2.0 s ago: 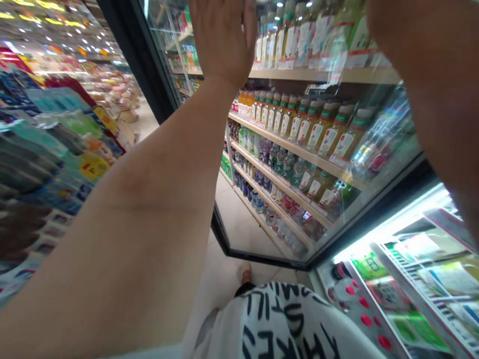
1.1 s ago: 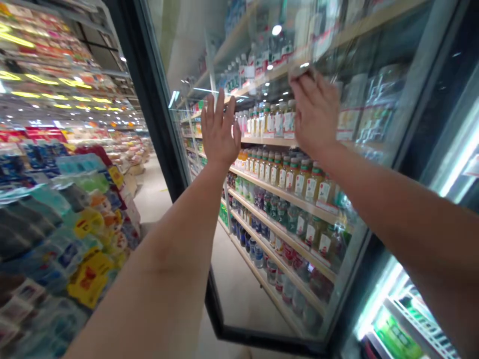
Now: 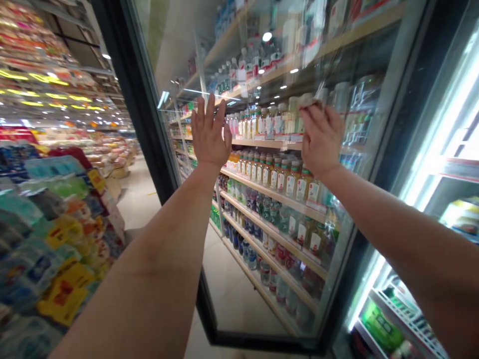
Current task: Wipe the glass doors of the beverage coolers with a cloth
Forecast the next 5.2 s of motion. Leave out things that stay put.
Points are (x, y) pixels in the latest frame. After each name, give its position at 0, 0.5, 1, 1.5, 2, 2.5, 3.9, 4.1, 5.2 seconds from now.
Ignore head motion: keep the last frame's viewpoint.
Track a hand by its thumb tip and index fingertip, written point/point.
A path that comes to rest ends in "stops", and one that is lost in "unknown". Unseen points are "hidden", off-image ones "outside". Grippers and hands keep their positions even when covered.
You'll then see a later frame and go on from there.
small crumpled whitish cloth: (311, 103) (242, 106) (231, 59) (243, 85) (256, 135) (262, 146) (266, 133) (275, 104) (295, 103)
left hand: (234, 126)/(225, 100) (231, 126)/(223, 102) (224, 125)/(204, 101) (220, 132)/(204, 107) (222, 130)/(214, 111) (221, 129)/(210, 113) (224, 138)/(222, 124) stops
right hand: (303, 135)/(291, 114) (254, 115)/(237, 104) (230, 98)/(213, 80) (246, 119)/(228, 104) (267, 149)/(250, 138) (278, 155)/(261, 145) (279, 150)/(261, 138) (276, 129)/(263, 109) (285, 133)/(279, 110)

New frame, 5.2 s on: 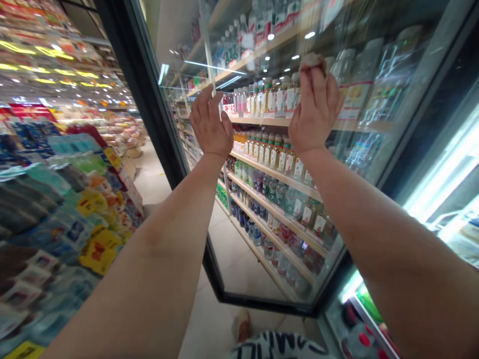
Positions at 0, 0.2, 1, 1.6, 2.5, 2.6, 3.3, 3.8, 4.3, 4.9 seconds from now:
small crumpled whitish cloth: (312, 65) (271, 97) (283, 89) (264, 108) (279, 94) (267, 106) (279, 94) (235, 89) (237, 102) (238, 115)
left hand: (229, 110)/(227, 93) (230, 110)/(225, 93) (227, 114)/(223, 93) (227, 114)/(220, 95) (229, 115)/(224, 95) (229, 115)/(223, 95) (233, 120)/(225, 94) (239, 127)/(226, 100) (235, 125)/(226, 98) (241, 132)/(240, 114)
right hand: (297, 104)/(292, 75) (278, 121)/(265, 100) (281, 121)/(271, 97) (274, 128)/(260, 111) (281, 121)/(267, 101) (272, 131)/(257, 115) (279, 121)/(265, 102) (248, 110)/(232, 93) (230, 123)/(207, 89) (286, 125)/(278, 95)

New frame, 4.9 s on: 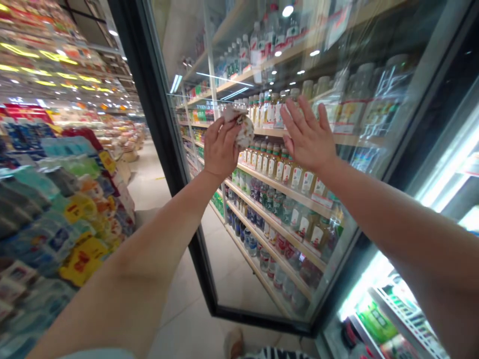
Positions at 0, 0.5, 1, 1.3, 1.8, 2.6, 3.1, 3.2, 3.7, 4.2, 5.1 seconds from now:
small crumpled whitish cloth: (240, 126) (288, 101) (257, 96) (263, 107) (240, 82) (256, 91) (242, 82) (260, 122) (270, 147) (271, 164) (258, 131)
left hand: (243, 143)/(242, 125) (284, 127)/(291, 107) (263, 129)/(269, 103) (261, 131)/(268, 107) (250, 123)/(253, 96) (253, 122)/(261, 99) (251, 123)/(255, 93) (258, 140)/(270, 118) (259, 153)/(271, 138) (261, 168)/(278, 164) (251, 155)/(261, 141)
right hand: (287, 137)/(280, 109) (287, 137)/(281, 115) (292, 146)/(282, 109) (291, 140)/(281, 110) stops

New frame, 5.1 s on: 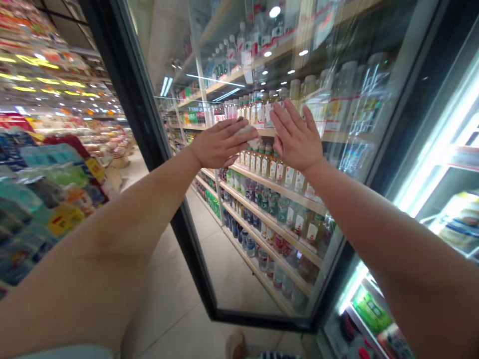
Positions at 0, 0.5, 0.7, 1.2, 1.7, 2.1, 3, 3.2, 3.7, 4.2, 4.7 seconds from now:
small crumpled whitish cloth: (246, 133) (242, 131) (200, 85) (243, 133) (192, 85) (218, 98) (215, 77) (254, 116) (256, 122) (236, 118) (224, 116)
left hand: (241, 157)/(250, 142) (235, 152)/(244, 132) (211, 121)/(209, 93) (239, 159)/(248, 142) (218, 112)/(195, 84) (238, 122)/(226, 90) (231, 115)/(229, 85) (244, 134)/(254, 111) (248, 143)/(261, 122) (238, 147)/(245, 125) (235, 145)/(236, 119)

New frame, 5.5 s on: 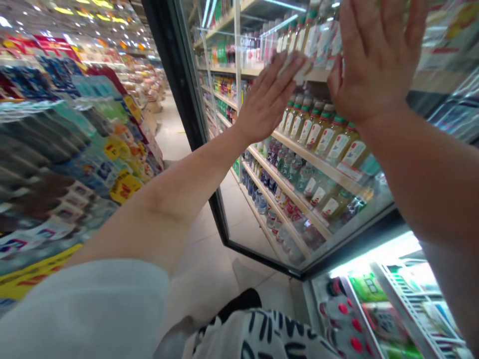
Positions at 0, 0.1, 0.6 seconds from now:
small crumpled whitish cloth: (296, 67) (288, 49) (282, 84)
left hand: (285, 98)/(298, 69) (278, 90)/(295, 62) (272, 109)/(282, 89)
right hand: (336, 67)/outside (334, 69)/outside (330, 77)/(342, 0)

